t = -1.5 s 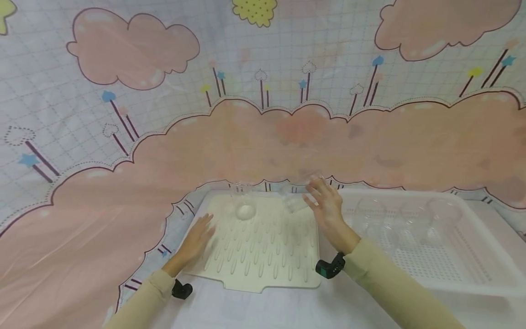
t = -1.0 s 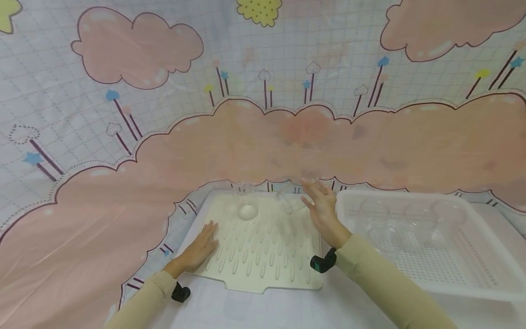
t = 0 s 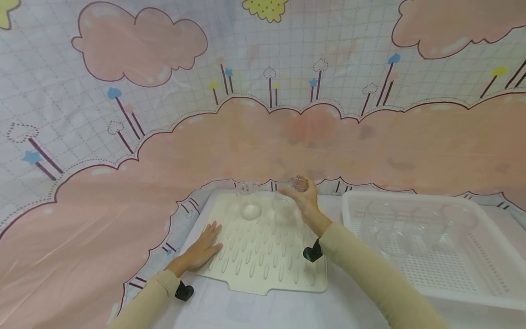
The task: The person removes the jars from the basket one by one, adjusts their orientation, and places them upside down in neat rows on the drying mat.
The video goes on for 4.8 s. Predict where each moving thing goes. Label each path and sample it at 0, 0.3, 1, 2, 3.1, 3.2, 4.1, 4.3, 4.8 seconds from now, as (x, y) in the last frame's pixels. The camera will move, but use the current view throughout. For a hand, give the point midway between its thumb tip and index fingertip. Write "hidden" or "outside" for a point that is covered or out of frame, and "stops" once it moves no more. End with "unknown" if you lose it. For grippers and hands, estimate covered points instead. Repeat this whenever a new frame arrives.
clear plastic jar: (288, 197) (285, 200) (278, 202) stops
right hand: (282, 182) (278, 185) (268, 190) (264, 193) (279, 169) (282, 166) (315, 161) (328, 163) (365, 175)

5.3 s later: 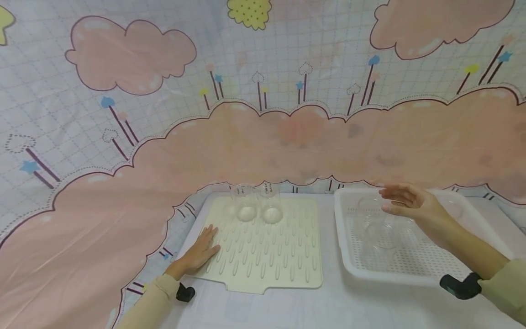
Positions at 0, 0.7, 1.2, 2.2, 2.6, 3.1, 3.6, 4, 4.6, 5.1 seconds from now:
clear plastic jar: (378, 243) (378, 243) (378, 243) (378, 246) (380, 245) (393, 239) (404, 235) (406, 229) (401, 223) (389, 220)
left hand: (213, 236) (213, 237) (213, 236) (213, 237) (213, 237) (212, 234) (215, 230) (228, 226) (255, 212) (287, 200)
right hand: (378, 196) (385, 230) (379, 238) (369, 246) (372, 244) (384, 238) (392, 230) (393, 222) (389, 217) (380, 216)

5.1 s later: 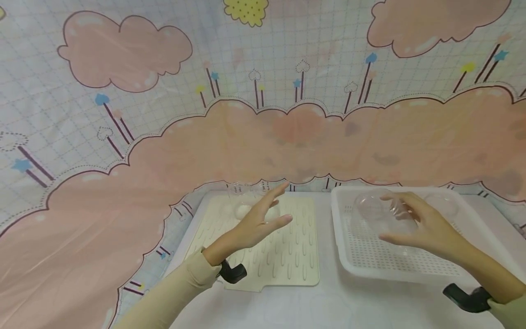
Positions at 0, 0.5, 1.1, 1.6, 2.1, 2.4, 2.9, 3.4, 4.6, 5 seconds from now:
clear plastic jar: (385, 218) (373, 216) (358, 220) (347, 229) (346, 231) (348, 223) (345, 212) (346, 208) stops
left hand: (284, 199) (315, 198) (335, 215) (342, 229) (339, 232) (333, 225) (326, 213) (325, 208) stops
right hand: (376, 215) (361, 214) (346, 224) (339, 232) (337, 233) (338, 222) (362, 192) (359, 200) stops

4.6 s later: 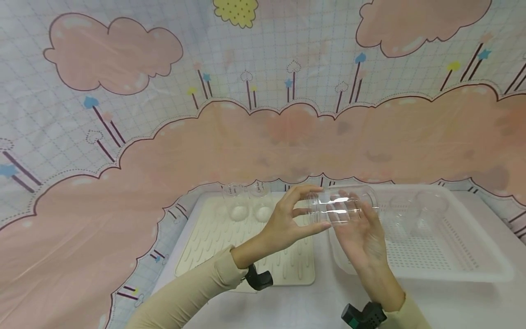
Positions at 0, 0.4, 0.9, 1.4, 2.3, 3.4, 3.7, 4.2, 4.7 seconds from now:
clear plastic jar: (343, 206) (343, 206) (342, 205) (338, 199) (320, 192) (307, 188) (305, 191) (299, 196) (294, 200)
left hand: (320, 207) (319, 208) (293, 210) (256, 214) (213, 225) (210, 237) stops
right hand: (350, 195) (352, 194) (351, 194) (346, 188) (328, 179) (312, 173) (305, 177) (293, 181) (287, 190)

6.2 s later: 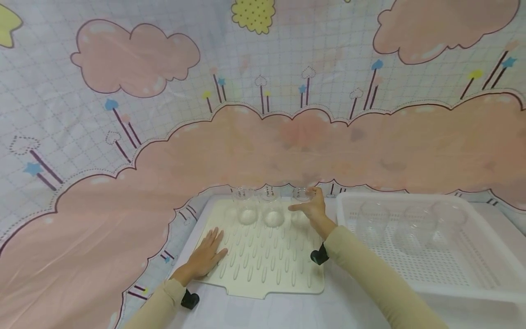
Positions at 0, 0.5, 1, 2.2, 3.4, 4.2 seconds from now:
right hand: (293, 198) (293, 194) (304, 183) (369, 167) (445, 182) (444, 203)

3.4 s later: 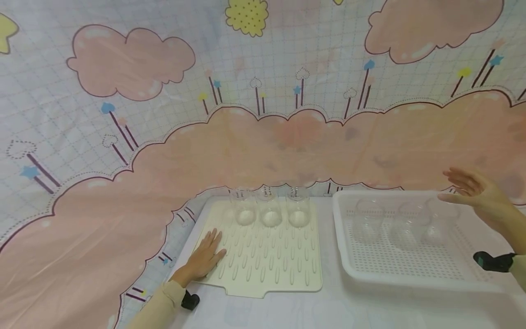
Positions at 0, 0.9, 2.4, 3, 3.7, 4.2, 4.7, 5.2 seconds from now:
clear plastic jar: (438, 222) (438, 222) (436, 220) (441, 215) (455, 209) (463, 197) (462, 185) (444, 182)
right hand: (439, 179) (438, 199) (428, 216) (432, 209) (445, 199) (449, 186) (443, 178) (425, 180)

